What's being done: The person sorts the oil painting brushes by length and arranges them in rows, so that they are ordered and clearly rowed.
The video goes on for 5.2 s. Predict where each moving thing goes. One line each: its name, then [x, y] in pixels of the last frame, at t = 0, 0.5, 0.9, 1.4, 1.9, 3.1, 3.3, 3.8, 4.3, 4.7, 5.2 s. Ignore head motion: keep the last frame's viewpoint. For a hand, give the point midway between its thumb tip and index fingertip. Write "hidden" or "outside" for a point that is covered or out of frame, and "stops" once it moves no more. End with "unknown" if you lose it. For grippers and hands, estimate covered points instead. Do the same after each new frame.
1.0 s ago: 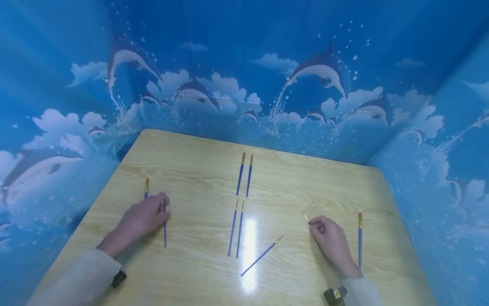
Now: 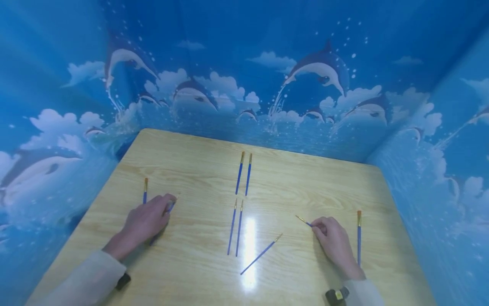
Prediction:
thin blue paintbrush: [318, 230] [313, 224] [301, 226] [273, 222] [250, 228] [245, 229] stops
thin blue paintbrush: [163, 218] [164, 215] [165, 214] [164, 214] [164, 215] [165, 215] [165, 215] [167, 215] [171, 215] stops
right hand: [313, 227] [308, 218] [297, 211] [270, 211] [249, 217] [241, 220] [241, 219] [246, 227] [253, 242] [254, 244] [259, 249]

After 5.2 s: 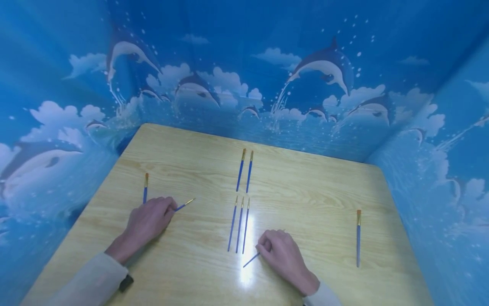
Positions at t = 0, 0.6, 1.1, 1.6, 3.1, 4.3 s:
thin blue paintbrush: [173, 211] [180, 210] [187, 209] [207, 217] [225, 221] [225, 221]
thin blue paintbrush: [264, 249] [268, 246] [274, 242] [277, 239] [280, 234] [283, 229]
left hand: [173, 211] [179, 209] [189, 206] [212, 210] [223, 210] [150, 187]
right hand: [259, 247] [264, 245] [270, 241] [274, 239] [280, 235] [282, 228]

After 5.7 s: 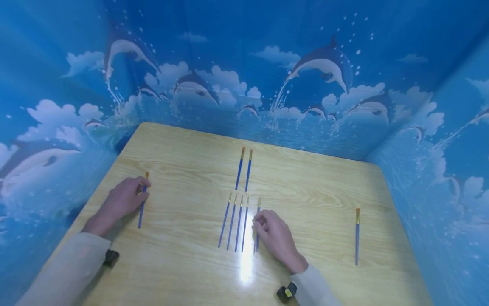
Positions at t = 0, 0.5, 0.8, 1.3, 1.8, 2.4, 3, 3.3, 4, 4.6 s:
thick blue flat paintbrush: [144, 200] [143, 200] [143, 200] [143, 200] [142, 200] [140, 197] [141, 195] [141, 195] [144, 192] [154, 184]
left hand: [147, 190] [147, 189] [147, 189] [147, 190] [147, 190] [147, 190] [147, 190] [148, 191] [151, 190] [161, 182]
right hand: [254, 222] [247, 223] [247, 222] [249, 221] [263, 217] [304, 209] [330, 209] [338, 212] [347, 216] [358, 225]

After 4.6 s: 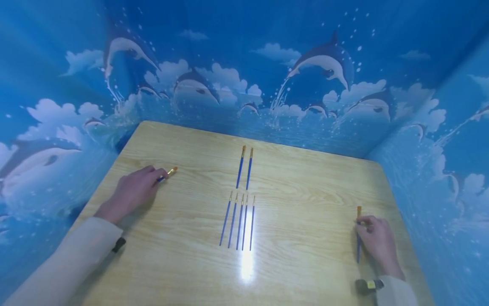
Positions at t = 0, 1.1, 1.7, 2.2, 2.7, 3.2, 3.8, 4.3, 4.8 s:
thick blue flat paintbrush: [155, 183] [196, 167] [215, 161] [226, 166] [231, 166] stops
wide blue flat paintbrush: [359, 235] [361, 233] [360, 231] [361, 232] [361, 232] [362, 231] [361, 230] [359, 227] [354, 225]
left hand: [162, 181] [204, 166] [223, 160] [232, 158] [236, 158] stops

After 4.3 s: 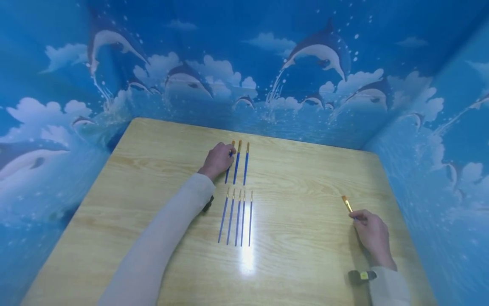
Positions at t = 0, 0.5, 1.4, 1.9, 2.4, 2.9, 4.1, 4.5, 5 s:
wide blue flat paintbrush: [357, 220] [352, 219] [334, 209] [315, 202] [298, 193] [286, 179] [259, 166] [255, 165] [253, 165]
right hand: [354, 218] [350, 216] [332, 204] [313, 195] [296, 187] [284, 173] [256, 162] [251, 161] [249, 161]

